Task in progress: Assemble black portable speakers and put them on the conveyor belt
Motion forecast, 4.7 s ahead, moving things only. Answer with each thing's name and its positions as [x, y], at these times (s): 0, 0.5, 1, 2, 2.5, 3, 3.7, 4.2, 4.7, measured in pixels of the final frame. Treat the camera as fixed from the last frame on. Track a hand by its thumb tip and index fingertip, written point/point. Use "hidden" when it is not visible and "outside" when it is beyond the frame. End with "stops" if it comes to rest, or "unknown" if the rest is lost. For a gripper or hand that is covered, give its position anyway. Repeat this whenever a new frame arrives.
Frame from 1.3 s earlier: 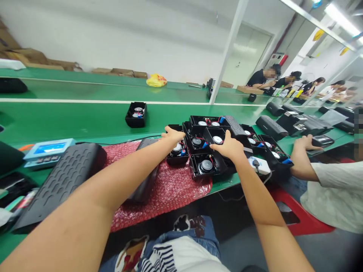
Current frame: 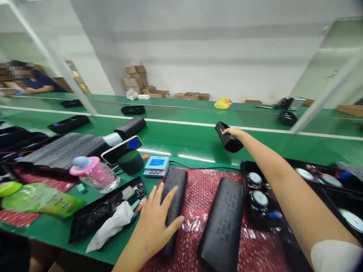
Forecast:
open black speaker housing: [229, 137] [336, 152] [355, 181] [348, 177] stops
black portable speaker: [172, 208] [177, 203] [176, 204] [174, 207] [176, 205] [177, 207] [175, 204] [173, 186] [171, 186]
black portable speaker: [223, 223] [223, 223] [223, 223] [223, 223] [227, 217] [231, 219] [224, 228] [224, 224] [217, 213]
right hand: [223, 134]/[232, 129] [330, 152]/[348, 121] [338, 185]/[361, 164] [200, 177]/[199, 168] [239, 259]/[210, 230] [245, 244]/[246, 214] [235, 224]/[234, 215] [217, 208]/[235, 206] [204, 217]/[227, 197]

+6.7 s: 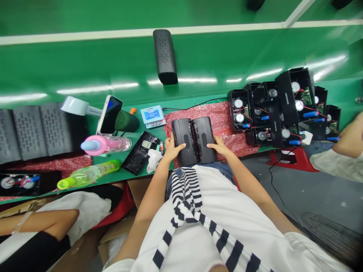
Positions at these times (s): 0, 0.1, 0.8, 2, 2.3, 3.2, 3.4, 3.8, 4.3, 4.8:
right hand: [208, 145]/[210, 138] [207, 145]/[208, 138] [203, 135]/[209, 127] [203, 135]/[209, 127] [203, 135]/[209, 128] [203, 135]/[209, 128] [203, 135]/[209, 128] [203, 135]/[208, 128] [209, 137]/[207, 129] [209, 142]/[200, 143]

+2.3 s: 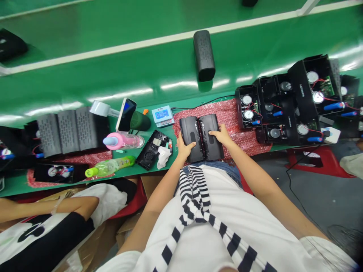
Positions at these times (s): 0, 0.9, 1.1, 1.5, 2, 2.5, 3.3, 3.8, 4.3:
black portable speaker: [212, 138] [211, 137] [211, 138] [212, 138] [212, 138] [213, 138] [225, 142] hidden hidden
right hand: [210, 133]/[216, 125] [210, 132]/[216, 126] [209, 132]/[216, 126] [210, 132]/[215, 125] [216, 134]/[213, 127] [215, 139]/[206, 140] [233, 144]/[216, 138] unknown

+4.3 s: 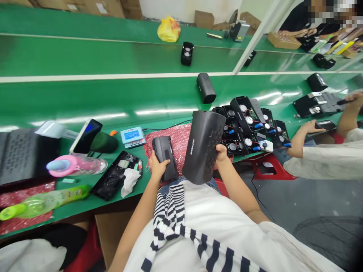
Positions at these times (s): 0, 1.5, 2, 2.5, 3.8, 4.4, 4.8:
black portable speaker: [165, 158] [167, 159] [171, 152] [176, 152] [160, 154] stops
black portable speaker: hidden [196, 149] [196, 149] [196, 149] [185, 154] stops
left hand: [169, 160]/[153, 150] [163, 159]/[159, 152] [164, 159]/[161, 150] [162, 164]/[162, 155] [190, 153]/[177, 148] [189, 155]/[177, 149] [190, 159]/[175, 150]

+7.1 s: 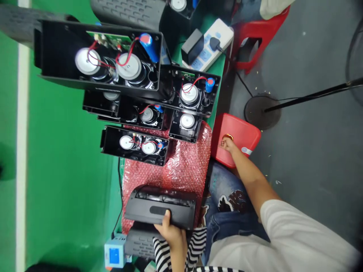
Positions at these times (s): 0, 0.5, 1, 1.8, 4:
black portable speaker: [142, 243] [142, 243] [142, 243] [142, 243] [163, 220]
black portable speaker: [162, 209] [164, 211] [169, 206] [174, 182] [78, 158]
left hand: [166, 211]/[157, 210] [166, 214]/[158, 213] [168, 210]/[158, 211] [173, 207]/[157, 208] [168, 233]/[163, 231]

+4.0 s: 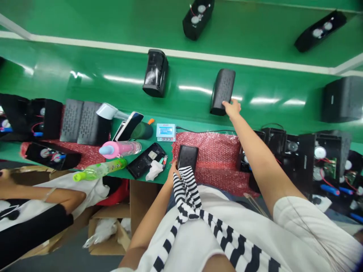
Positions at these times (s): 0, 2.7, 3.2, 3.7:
black portable speaker: [187, 160] hidden [196, 164] [195, 163]
black portable speaker: [223, 91] [242, 98] stops
black portable speaker: [155, 73] [188, 80] [204, 82] [205, 81]
right hand: [223, 104]/[228, 102] [182, 98]/[185, 84] [202, 98]/[212, 87] [196, 99]/[201, 84]

